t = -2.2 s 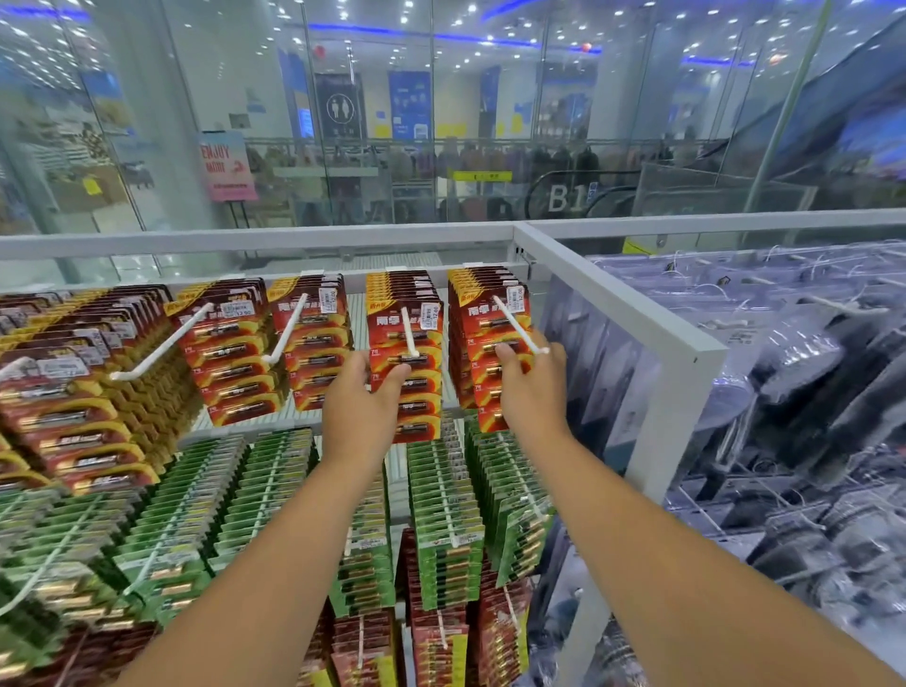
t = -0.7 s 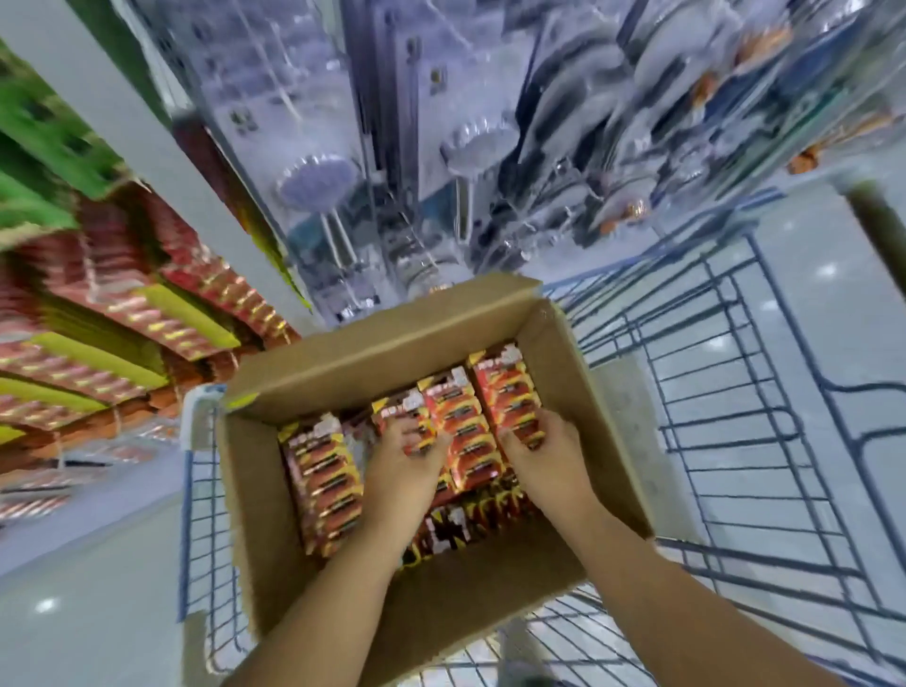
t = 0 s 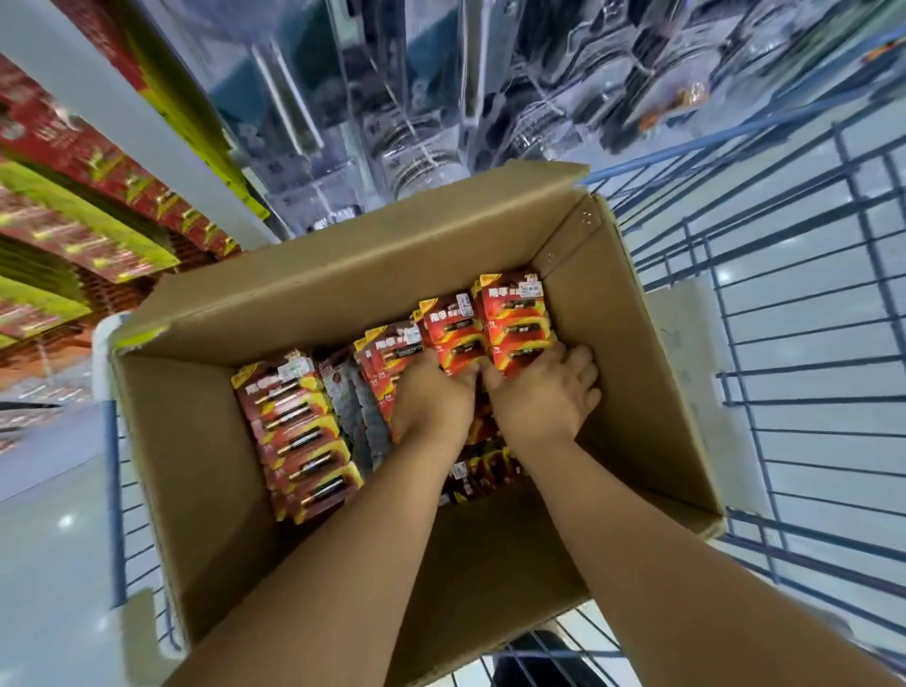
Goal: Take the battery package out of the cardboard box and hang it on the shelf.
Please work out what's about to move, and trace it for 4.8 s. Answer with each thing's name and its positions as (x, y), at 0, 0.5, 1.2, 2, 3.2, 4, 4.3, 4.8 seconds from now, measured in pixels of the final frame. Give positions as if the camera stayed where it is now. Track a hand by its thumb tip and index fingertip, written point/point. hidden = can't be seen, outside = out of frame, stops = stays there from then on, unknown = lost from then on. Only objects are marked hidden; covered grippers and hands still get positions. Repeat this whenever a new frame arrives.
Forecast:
red battery pack: (457, 351) (378, 390) hidden hidden hidden hidden hidden hidden
left hand: (474, 354)/(457, 364) (369, 371)/(356, 364) unknown
right hand: (487, 360)/(560, 345) (489, 339)/(550, 325) unknown

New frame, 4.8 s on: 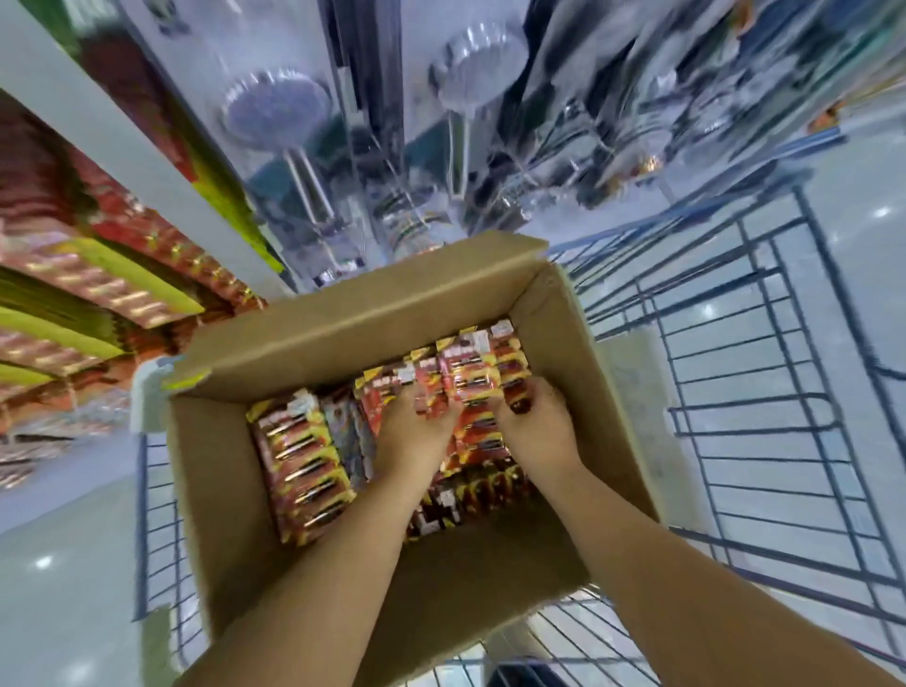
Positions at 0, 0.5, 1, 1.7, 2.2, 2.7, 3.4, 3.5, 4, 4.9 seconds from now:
red battery pack: hidden (399, 406) (403, 409) outside hidden hidden hidden hidden hidden hidden
red battery pack: hidden (491, 374) (504, 394) (245, 336) hidden hidden hidden hidden hidden hidden
left hand: (458, 392)/(425, 384) (443, 393)/(418, 386) (448, 391)/(435, 396) outside unknown
right hand: (492, 396)/(517, 379) (478, 389)/(498, 379) (500, 387)/(505, 379) (188, 266)/(202, 266) unknown

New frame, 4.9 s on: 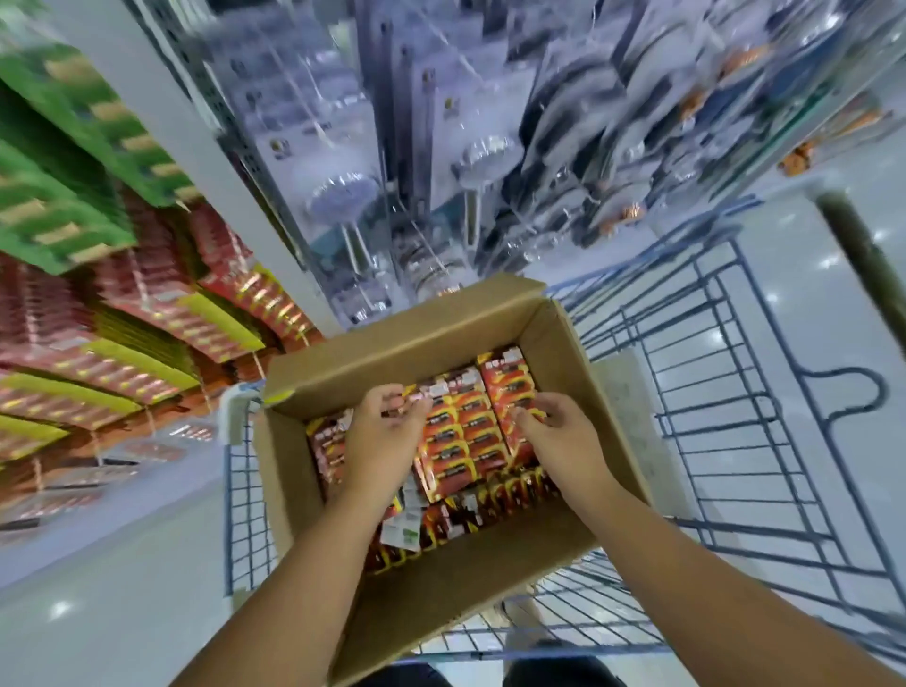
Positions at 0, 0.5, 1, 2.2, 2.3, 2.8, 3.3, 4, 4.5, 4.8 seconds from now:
red battery pack: hidden (472, 411) (466, 413) outside outside hidden hidden hidden hidden hidden
red battery pack: (514, 401) (509, 389) (508, 390) (217, 249) outside hidden outside outside outside outside
left hand: (428, 395)/(406, 388) (488, 410)/(469, 399) (474, 421)/(449, 413) outside outside unknown
right hand: (511, 407)/(531, 395) (499, 413)/(530, 395) (495, 412)/(534, 394) (80, 310)/(222, 182) outside unknown

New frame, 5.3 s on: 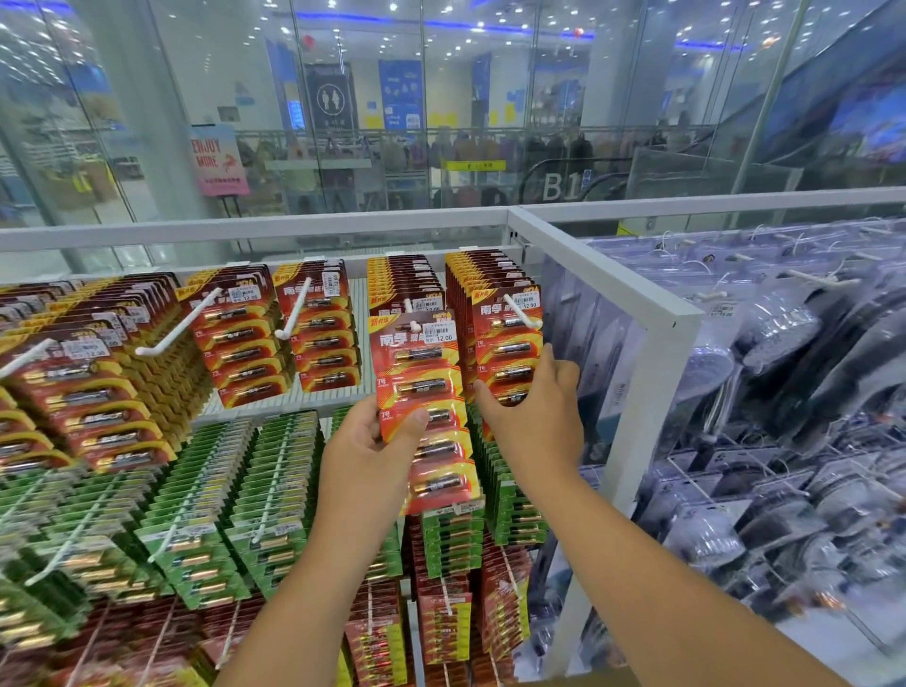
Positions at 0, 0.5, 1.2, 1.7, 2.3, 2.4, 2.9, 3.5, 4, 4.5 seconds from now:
red battery pack: (426, 412) (412, 363) (399, 368) (399, 368) (399, 368) (399, 368) (399, 368) (399, 368) hidden hidden
red battery pack: hidden hidden outside outside outside outside outside (542, 648) (428, 450) (432, 418)
red battery pack: hidden hidden outside outside outside outside outside (634, 577) (546, 424) (532, 404)
left hand: (419, 404)/(417, 385) (411, 387)/(380, 379) outside outside outside outside outside (530, 604)/(520, 575) (423, 403)/(417, 399) (439, 371)/(408, 363)
right hand: (476, 377)/(537, 343) (472, 382)/(534, 345) outside outside outside outside outside (642, 554)/(615, 541) (560, 388)/(540, 389) (541, 372)/(528, 380)

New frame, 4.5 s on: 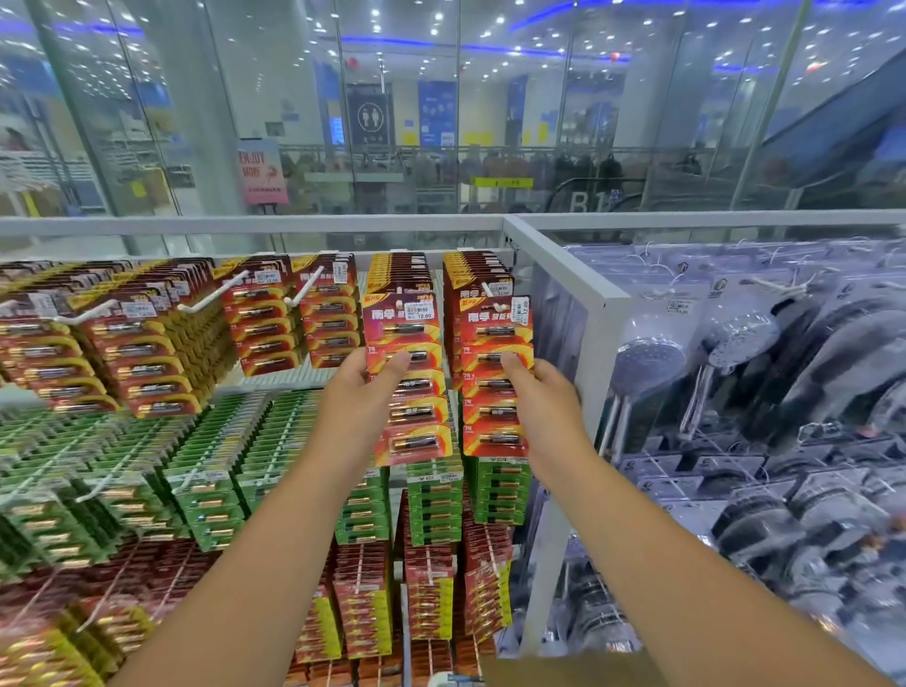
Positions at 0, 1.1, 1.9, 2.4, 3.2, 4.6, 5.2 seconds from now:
red battery pack: (406, 378) (410, 347) (410, 347) (410, 347) (410, 347) (410, 347) hidden
red battery pack: (497, 377) (492, 343) (492, 343) (492, 343) (492, 343) (492, 343) hidden
red battery pack: hidden hidden outside outside outside (512, 625) (399, 399)
red battery pack: hidden hidden outside outside outside (608, 610) (502, 388)
left hand: (409, 334)/(393, 336) (443, 526)/(425, 520) outside outside outside (489, 560)/(493, 551) (387, 328)/(388, 336)
right hand: (506, 349)/(496, 356) (519, 551)/(530, 533) outside outside outside (623, 572)/(599, 561) (509, 353)/(496, 362)

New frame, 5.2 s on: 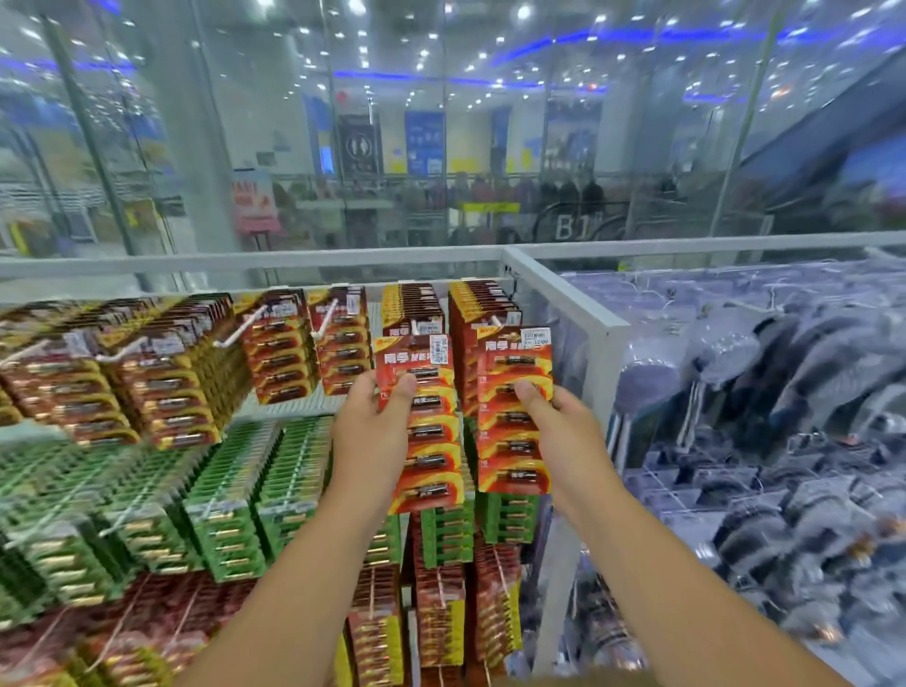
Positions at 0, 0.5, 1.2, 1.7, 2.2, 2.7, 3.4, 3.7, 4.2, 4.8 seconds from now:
red battery pack: (419, 424) (418, 407) (419, 375) stops
red battery pack: (514, 411) (507, 401) (495, 367) stops
left hand: (411, 359)/(408, 365) (409, 351)/(412, 359) (407, 353)/(393, 373) (417, 440)/(388, 431) (565, 682)/(533, 673) outside outside outside outside outside
right hand: (521, 378)/(509, 386) (513, 370)/(503, 377) (502, 352)/(509, 363) (499, 429)/(526, 420) outside outside outside outside outside outside

